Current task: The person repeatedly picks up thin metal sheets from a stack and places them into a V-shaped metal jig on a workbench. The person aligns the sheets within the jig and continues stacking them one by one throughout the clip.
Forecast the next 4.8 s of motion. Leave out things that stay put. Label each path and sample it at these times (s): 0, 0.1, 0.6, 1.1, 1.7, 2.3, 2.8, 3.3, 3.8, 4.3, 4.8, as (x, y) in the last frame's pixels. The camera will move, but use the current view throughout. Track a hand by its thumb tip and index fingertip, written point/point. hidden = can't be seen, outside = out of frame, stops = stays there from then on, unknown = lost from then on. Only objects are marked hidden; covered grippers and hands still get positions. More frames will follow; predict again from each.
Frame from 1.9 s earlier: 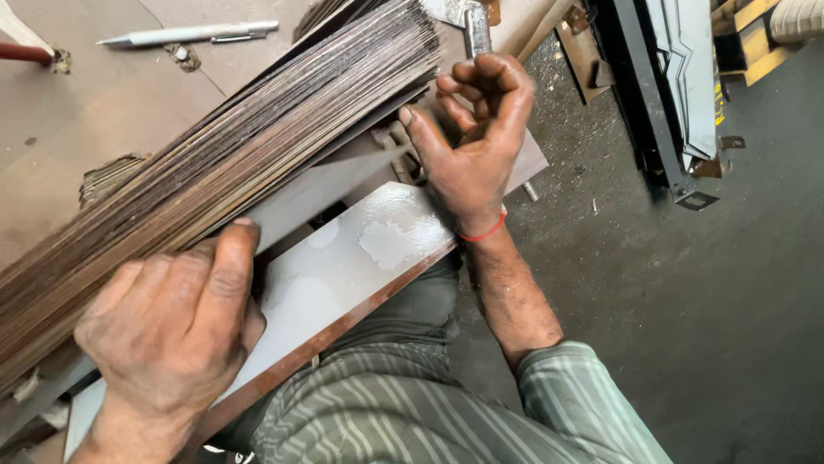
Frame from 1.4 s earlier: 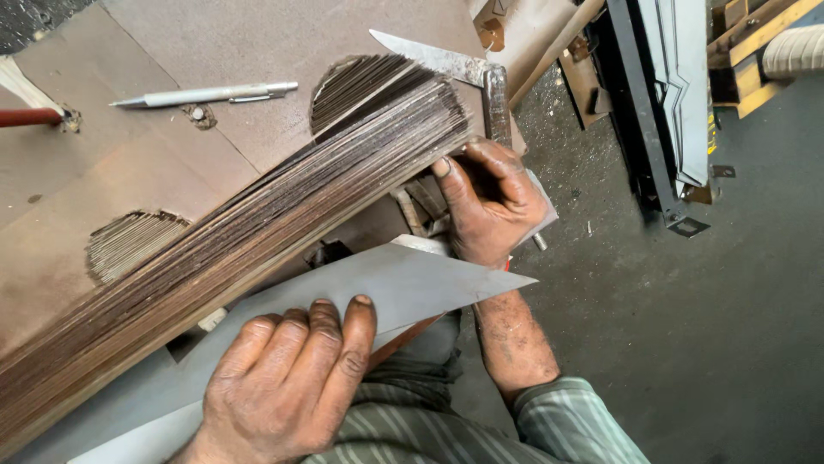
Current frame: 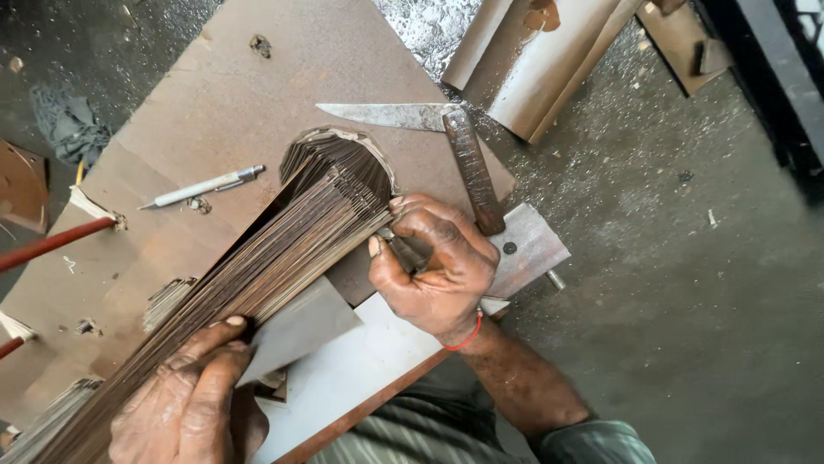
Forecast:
thin grey notched metal sheet: (270, 351) (274, 351) (312, 336) (335, 323) (308, 330) (304, 338) (296, 317) (322, 292) (317, 302) (308, 308) (307, 322)
left hand: (236, 365)/(239, 342) (237, 363)/(245, 341) (274, 357)/(280, 318) (307, 336)/(302, 320) (279, 365)/(263, 318) (295, 382)/(254, 330) (244, 343)/(254, 294) (269, 341)/(284, 287) (262, 342)/(276, 290) (266, 338)/(271, 290) (252, 350)/(264, 301)
right hand: (383, 240)/(403, 218) (380, 240)/(401, 220) (375, 264)/(395, 228) (396, 274)/(402, 226) (370, 254)/(384, 226) (372, 247)/(385, 226) (371, 251)/(391, 214) (391, 252)/(414, 215) (385, 253)/(405, 217) (387, 255)/(400, 226) (374, 284)/(399, 221)

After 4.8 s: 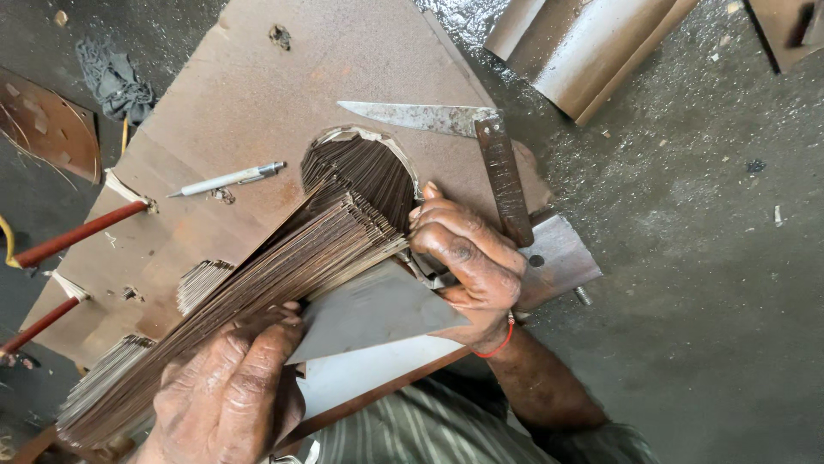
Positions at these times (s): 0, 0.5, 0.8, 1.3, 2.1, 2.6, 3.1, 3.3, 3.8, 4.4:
thin grey notched metal sheet: (322, 331) (317, 321) (315, 323) (311, 325) (342, 312) (349, 309) (344, 279) (290, 313) (230, 349) (231, 350)
left hand: (270, 353)/(280, 313) (268, 340)/(275, 306) (264, 333)/(275, 304) (264, 341)/(273, 308) (287, 343)/(303, 305) (292, 331)/(311, 303) (302, 309)/(314, 280) (255, 341)/(247, 331) (197, 391)/(195, 402) (179, 393)/(177, 410)
right hand: (389, 302)/(418, 235) (394, 280)/(413, 227) (403, 261)/(409, 234) (406, 260)/(409, 237) (414, 279)/(422, 229) (399, 266)/(412, 234) (471, 234)/(470, 218) (486, 278)/(493, 279) (483, 246)/(455, 239) (451, 312)/(405, 241)

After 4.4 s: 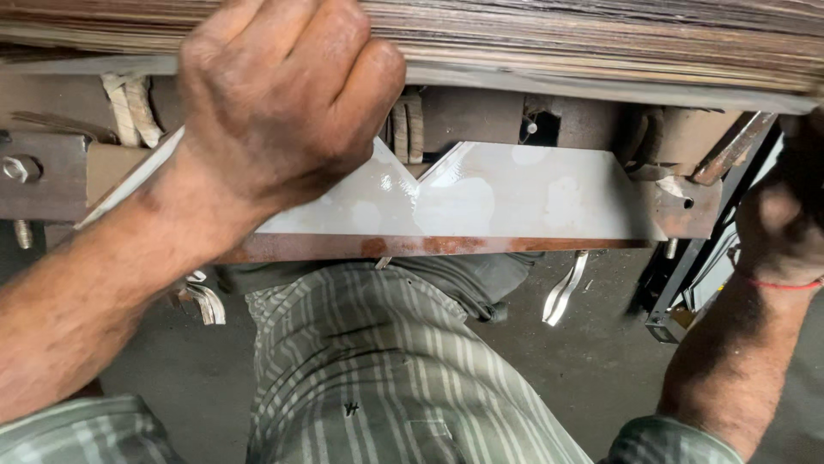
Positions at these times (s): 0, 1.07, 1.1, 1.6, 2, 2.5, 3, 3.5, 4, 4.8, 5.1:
thin grey notched metal sheet: (425, 77) (401, 82) (402, 84) (408, 86) (405, 80) (413, 83) (413, 76) (414, 81) hidden hidden hidden
left hand: (341, 66)/(328, 86) (335, 56)/(332, 69) (335, 56)/(334, 69) (345, 66)/(336, 77) (315, 44)/(328, 59) (332, 27)/(349, 48) (306, 87)/(308, 84) (287, 96)/(292, 89) (265, 121)/(283, 92) (358, 223)/(404, 156) (368, 213)/(403, 155)
right hand: (727, 192)/(768, 111) (743, 121)/(763, 110) (740, 121)/(762, 110) (732, 134)/(757, 107) (751, 130)/(756, 111) (724, 130)/(754, 109) (693, 109)/(728, 118) (660, 94)/(678, 102) (600, 139)/(627, 120) (465, 233)/(455, 152) (467, 225)/(455, 132)

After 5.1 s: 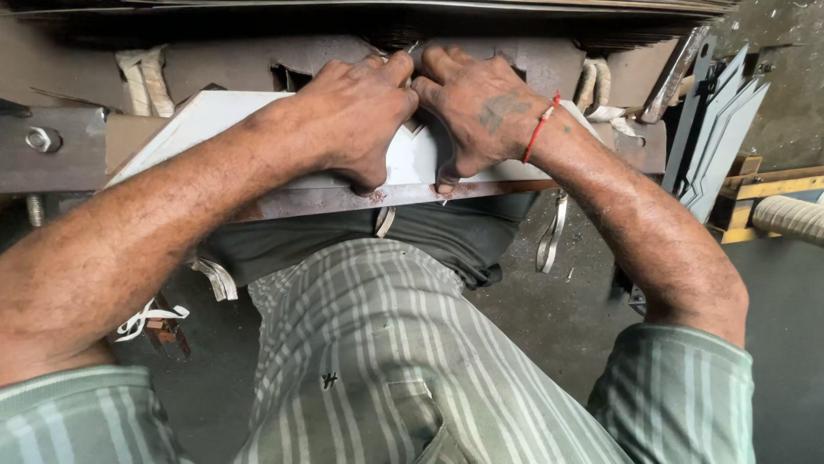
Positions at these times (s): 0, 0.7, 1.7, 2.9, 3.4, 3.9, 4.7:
thin grey notched metal sheet: (409, 157) (267, 91) outside outside (76, 1) outside outside
left hand: (363, 169)/(389, 116) (45, 167)/(55, 129) (105, 129)/outside (165, 143)/(123, 110) (167, 151)/(122, 106) (167, 153)/(120, 114) (175, 148)/(135, 105)
right hand: (453, 179)/(433, 94) (529, 93)/(504, 81) outside outside outside outside outside

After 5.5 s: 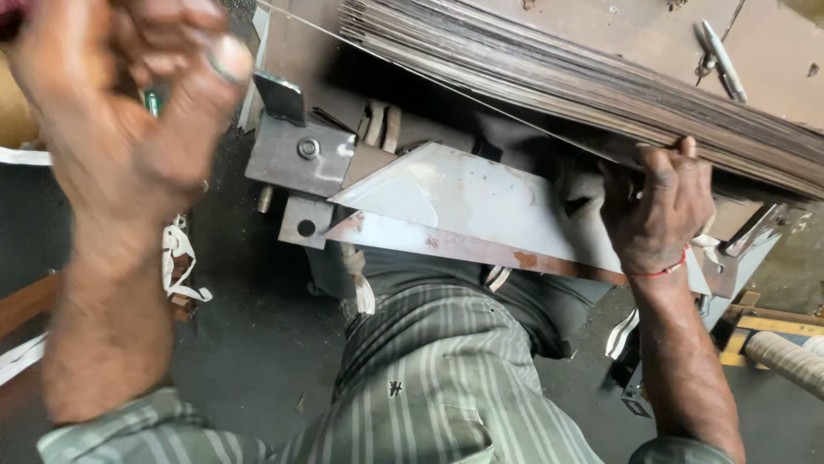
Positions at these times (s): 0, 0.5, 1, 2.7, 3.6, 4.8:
thin grey notched metal sheet: (541, 133) (580, 141) (511, 128) hidden hidden hidden
wooden-handled knife: (754, 224) (754, 224) (754, 224) hidden (801, 206) (523, 279)
left hand: (268, 84)/(231, 43) (317, 48)/(318, 41) unknown
right hand: (598, 161)/(635, 139) (628, 167)/(642, 159) (670, 170)/(680, 154) outside (817, 205)/outside (556, 302)/(533, 277)

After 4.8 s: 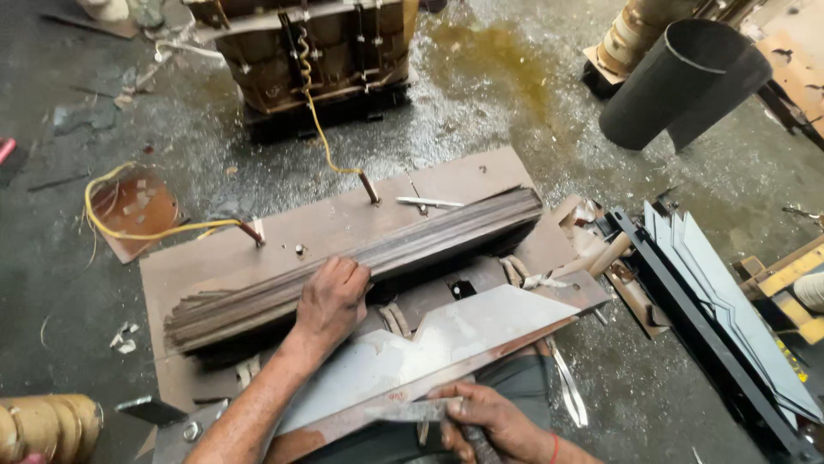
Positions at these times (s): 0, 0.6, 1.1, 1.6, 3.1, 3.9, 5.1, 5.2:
wooden-handled knife: (448, 411) (473, 321) (474, 298) (452, 283) (419, 264) (499, 184) stops
left hand: (362, 284)/(361, 281) (364, 287)/(363, 282) (359, 286)/(362, 277) (361, 287)/(359, 284) (369, 279)/(367, 281) (221, 349)/(204, 336) (264, 348)/(243, 360) (266, 346)/(242, 361)
right hand: (450, 409)/(429, 403) (480, 329)/(475, 317) (497, 308)/(475, 294) (497, 303)/(464, 283) (483, 297)/(439, 278) (567, 183)/(571, 156) (489, 254)/(501, 256) (488, 251)/(500, 253)

